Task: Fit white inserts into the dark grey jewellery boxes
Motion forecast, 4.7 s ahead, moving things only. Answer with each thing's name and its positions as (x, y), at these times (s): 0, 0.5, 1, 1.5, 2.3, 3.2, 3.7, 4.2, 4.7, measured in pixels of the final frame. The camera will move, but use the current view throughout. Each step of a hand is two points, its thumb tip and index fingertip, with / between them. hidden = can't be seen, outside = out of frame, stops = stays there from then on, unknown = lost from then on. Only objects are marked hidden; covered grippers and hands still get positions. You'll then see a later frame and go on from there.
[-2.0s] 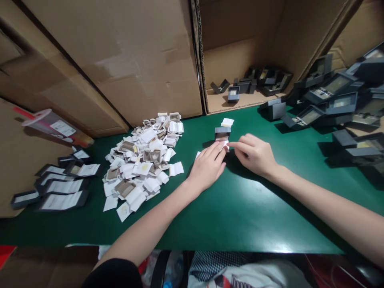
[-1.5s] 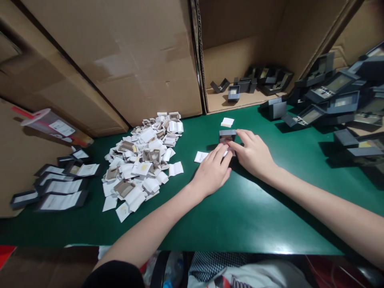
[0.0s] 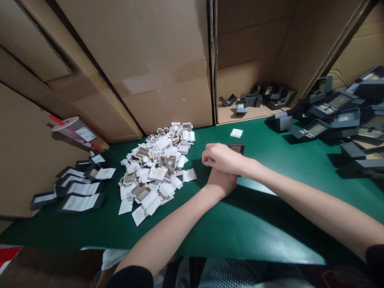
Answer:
dark grey hinged jewellery box: (235, 153) (234, 157) (235, 158) (235, 158) (235, 158) (224, 160) (223, 164) (220, 160) (222, 166)
white box insert: hidden hidden hidden hidden hidden (226, 163) (225, 167) (221, 165) (221, 172)
white flat folded insert: (209, 160) (231, 139) (234, 148) (235, 147) (233, 149) (222, 151) (222, 156) (220, 156) (222, 164)
right hand: (211, 158)/(209, 160) (232, 136)/(231, 138) (235, 143)/(233, 145) (236, 142)/(234, 145) (234, 147)/(232, 145) (224, 154)/(219, 146) (221, 150)/(221, 152) (229, 154)/(218, 143) (236, 130)/(226, 141)

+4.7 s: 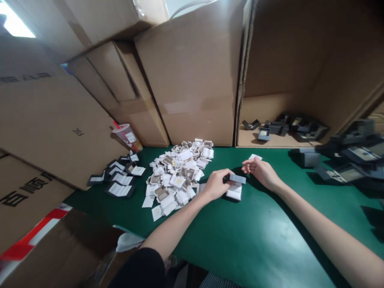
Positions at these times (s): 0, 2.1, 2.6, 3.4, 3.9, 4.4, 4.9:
dark grey hinged jewellery box: (310, 158) (310, 158) (310, 158) (277, 157) (264, 165) (262, 175) (248, 171)
white flat folded insert: (202, 189) (202, 189) (202, 189) (202, 189) (217, 181) (232, 174) (231, 174)
right hand: (255, 157)/(243, 164) (252, 158)/(248, 162) (258, 155)/(254, 158) (273, 161)/(275, 153) (276, 159)/(275, 158) (267, 159)/(262, 164) (259, 168)/(262, 173)

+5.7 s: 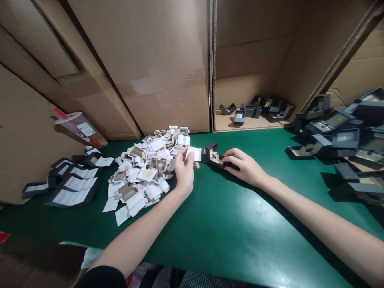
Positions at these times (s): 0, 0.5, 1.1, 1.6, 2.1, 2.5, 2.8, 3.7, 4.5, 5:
dark grey hinged jewellery box: (214, 157) (216, 160) (217, 160) (216, 162) (213, 162) (213, 162) (212, 167) (215, 169) stops
white flat folded insert: (194, 154) (213, 164) (216, 165) (215, 160) (214, 161) (214, 161) (214, 165) (216, 170) stops
left hand: (194, 151)/(191, 149) (213, 163)/(206, 152) (216, 168)/(215, 159) (203, 168)/(203, 155) (199, 164)/(198, 152) (213, 167)/(210, 152) (210, 168)/(212, 157) (213, 175)/(216, 162) stops
right hand: (226, 166)/(221, 163) (228, 168)/(223, 168) (230, 167)/(226, 172) (231, 166)/(220, 167) (228, 168)/(218, 166) (228, 170)/(216, 165) (227, 174)/(214, 171) (222, 169)/(219, 172) (218, 174)/(223, 178) (219, 173)/(217, 172)

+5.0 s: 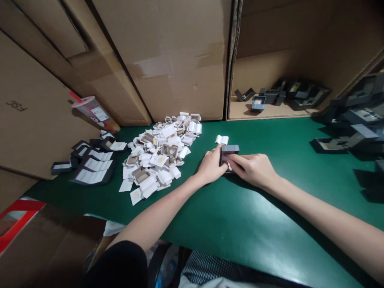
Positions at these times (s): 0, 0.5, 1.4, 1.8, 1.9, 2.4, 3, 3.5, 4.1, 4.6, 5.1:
dark grey hinged jewellery box: (230, 157) (229, 157) (247, 142) (249, 140) (250, 140) (251, 140) (248, 140) (245, 140) (223, 155) (221, 157) (221, 157)
white flat folded insert: (229, 161) (229, 160) (244, 144) (248, 143) (248, 143) (247, 143) (246, 141) (245, 139) (224, 155) stops
left hand: (226, 163)/(228, 153) (224, 156)/(228, 153) (189, 148)/(191, 133) (182, 148)/(189, 131) (186, 148)/(196, 128) (184, 150)/(189, 132) (218, 159)/(232, 145) (221, 159)/(233, 155) (219, 153)/(221, 145) (215, 153)/(219, 150) (222, 155)/(221, 150)
right hand: (231, 162)/(229, 161) (232, 160)/(227, 156) (246, 149)/(245, 142) (251, 145)/(248, 140) (252, 144)/(248, 140) (252, 144)/(249, 140) (247, 142)/(246, 140) (239, 149)/(246, 153) (229, 169)/(227, 169) (228, 170)/(222, 162) (228, 170)/(222, 162)

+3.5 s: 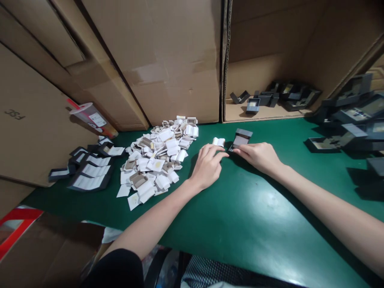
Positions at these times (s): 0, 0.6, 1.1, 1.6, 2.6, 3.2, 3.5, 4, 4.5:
dark grey hinged jewellery box: (241, 142) (220, 157) (218, 159) (218, 160) (218, 160) (219, 160) (218, 161) (218, 162) (227, 157)
white flat folded insert: (241, 141) (220, 158) (218, 158) (218, 160) (219, 160) (219, 161) (219, 162) (219, 163) (226, 158)
left hand: (218, 161)/(230, 157) (216, 155)/(217, 147) (212, 155)/(216, 152) (219, 157)/(218, 152) (214, 155)/(216, 157) (216, 156)/(218, 155) (221, 158)/(217, 157) (217, 157)/(217, 158) (223, 161)/(220, 159)
right hand: (235, 151)/(243, 154) (226, 171)/(224, 171) (225, 172)/(219, 165) (225, 172)/(219, 165) (225, 173)/(219, 167) (223, 176)/(222, 168) (224, 176)/(221, 168) (226, 171)/(225, 169) (232, 157)/(234, 161)

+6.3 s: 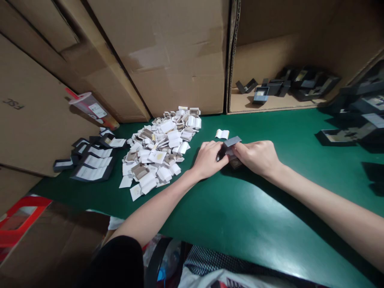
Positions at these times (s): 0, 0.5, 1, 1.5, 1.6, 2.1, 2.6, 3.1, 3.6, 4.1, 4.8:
dark grey hinged jewellery box: (233, 151) (232, 151) (233, 152) (232, 152) (232, 152) (230, 152) (231, 150) (234, 146) (243, 139) (242, 140) (245, 136)
white flat folded insert: (230, 152) (230, 152) (231, 153) (230, 153) (230, 154) (230, 153) (230, 152) (232, 148) (240, 141) (241, 140) hidden
white folded cardboard insert: hidden hidden hidden hidden hidden hidden hidden hidden (214, 151) (216, 149) (226, 147)
left hand: (227, 155)/(224, 156) (227, 154)/(224, 156) (228, 155)/(223, 156) (229, 156)/(224, 154) (228, 156)/(223, 155) (226, 153)/(224, 153) (224, 153)/(222, 154) (226, 154)/(227, 143) (214, 156)/(220, 140) (216, 153)/(220, 143) (226, 156)/(231, 132)
right hand: (239, 148)/(241, 154) (237, 149)/(244, 156) (238, 151)/(243, 155) (237, 150)/(240, 155) (235, 155)/(238, 159) (234, 154)/(235, 155) (233, 153)/(235, 151) (235, 150)/(240, 148) (240, 145)/(242, 145) (237, 151)/(240, 153) (237, 148)/(235, 140)

